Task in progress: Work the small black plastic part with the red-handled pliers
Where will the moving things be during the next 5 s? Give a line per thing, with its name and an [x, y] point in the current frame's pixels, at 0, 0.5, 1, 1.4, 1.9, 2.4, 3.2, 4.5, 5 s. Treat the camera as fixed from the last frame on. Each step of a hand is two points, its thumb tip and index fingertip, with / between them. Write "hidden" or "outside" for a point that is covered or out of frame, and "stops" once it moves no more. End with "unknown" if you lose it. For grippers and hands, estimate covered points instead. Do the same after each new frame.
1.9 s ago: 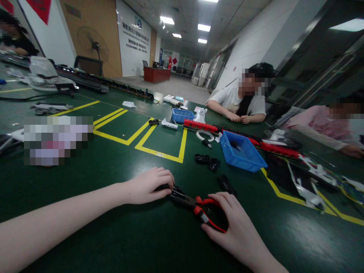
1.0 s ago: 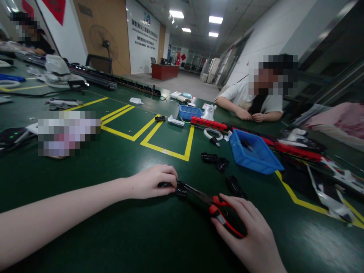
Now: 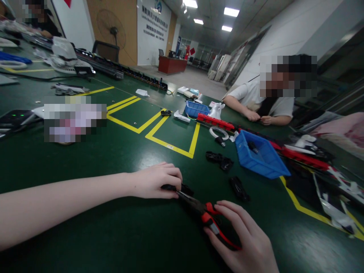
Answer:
right hand: [213, 225]/[214, 207] [215, 227]/[211, 201] [210, 228]/[202, 201] stops

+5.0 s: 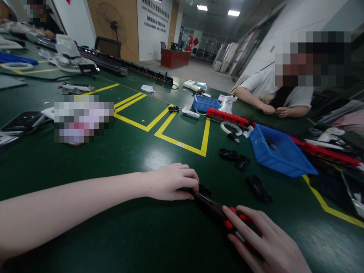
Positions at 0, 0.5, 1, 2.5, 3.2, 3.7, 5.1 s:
right hand: [235, 232]/[223, 206] [235, 232]/[222, 207] [236, 233]/[223, 207] [240, 228]/[234, 205] [237, 231]/[232, 204] [238, 231]/[233, 204] [233, 236]/[232, 213]

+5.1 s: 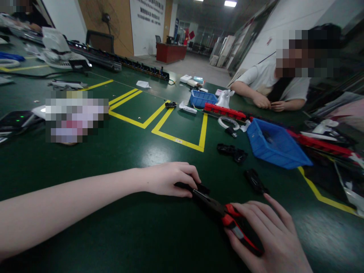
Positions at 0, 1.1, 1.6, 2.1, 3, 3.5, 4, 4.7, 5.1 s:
left hand: [189, 196]/[197, 193] [191, 204]/[206, 185] [190, 200]/[201, 186] [192, 202]/[201, 188] [192, 201]/[202, 188] [192, 200]/[203, 187] [191, 200]/[203, 190] [189, 200]/[197, 195] [189, 198]/[195, 194]
right hand: [231, 228]/[231, 206] [237, 228]/[234, 207] [232, 230]/[230, 207] [238, 231]/[233, 207] [234, 230]/[228, 207] [236, 226]/[233, 202] [239, 228]/[235, 202] [232, 224]/[231, 200] [232, 226]/[230, 202]

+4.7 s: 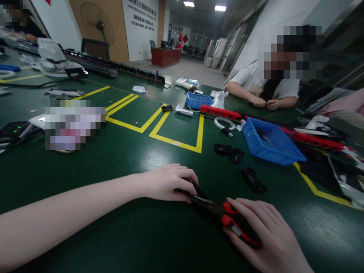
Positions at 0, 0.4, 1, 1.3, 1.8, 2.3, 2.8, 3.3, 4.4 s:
left hand: [189, 201]/[195, 196] [188, 200]/[194, 195] [189, 195]/[193, 194] [188, 197]/[193, 193] [188, 200]/[192, 194] [188, 194]/[193, 194] stops
right hand: [231, 223]/[229, 200] [231, 225]/[228, 201] [230, 227]/[222, 197] [226, 227]/[218, 197] [226, 226]/[220, 195] [230, 225]/[226, 196] stops

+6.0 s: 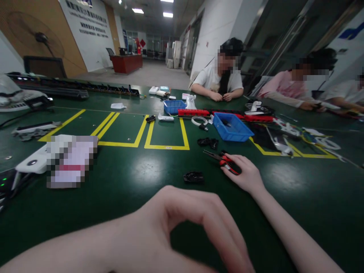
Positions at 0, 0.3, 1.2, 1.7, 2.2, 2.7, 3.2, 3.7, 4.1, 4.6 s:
red-handled needle-nose pliers: [223, 160] [225, 159] [226, 167] [221, 169] [215, 169] [193, 151] [191, 155] [192, 155] stops
small black bundled part: [193, 177] [193, 178] [192, 179] [190, 177] [185, 170] [171, 160] [173, 163] stops
right hand: [225, 167]/[225, 155] [227, 166]/[228, 153] [226, 173]/[226, 159] [225, 174]/[221, 163] [216, 171]/[212, 164] [196, 153]/[190, 149] [194, 156]/[188, 152] [196, 154]/[188, 152] [185, 162]/[191, 157] [193, 153]/[191, 156]

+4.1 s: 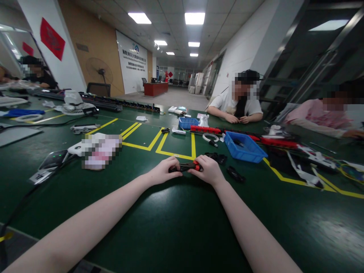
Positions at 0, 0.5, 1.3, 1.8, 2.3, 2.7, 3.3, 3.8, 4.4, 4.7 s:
left hand: [182, 174]/[178, 171] [181, 175]/[179, 173] [181, 174]/[179, 172] [181, 176]/[179, 173] [180, 176]/[179, 173] [180, 177]/[178, 173] [181, 175]/[177, 172] [180, 176]/[177, 173] [185, 167]/[185, 157] unknown
right hand: [189, 168]/[195, 165] [197, 161]/[196, 164] [194, 163]/[195, 167] [193, 163]/[195, 167] [193, 163]/[195, 168] stops

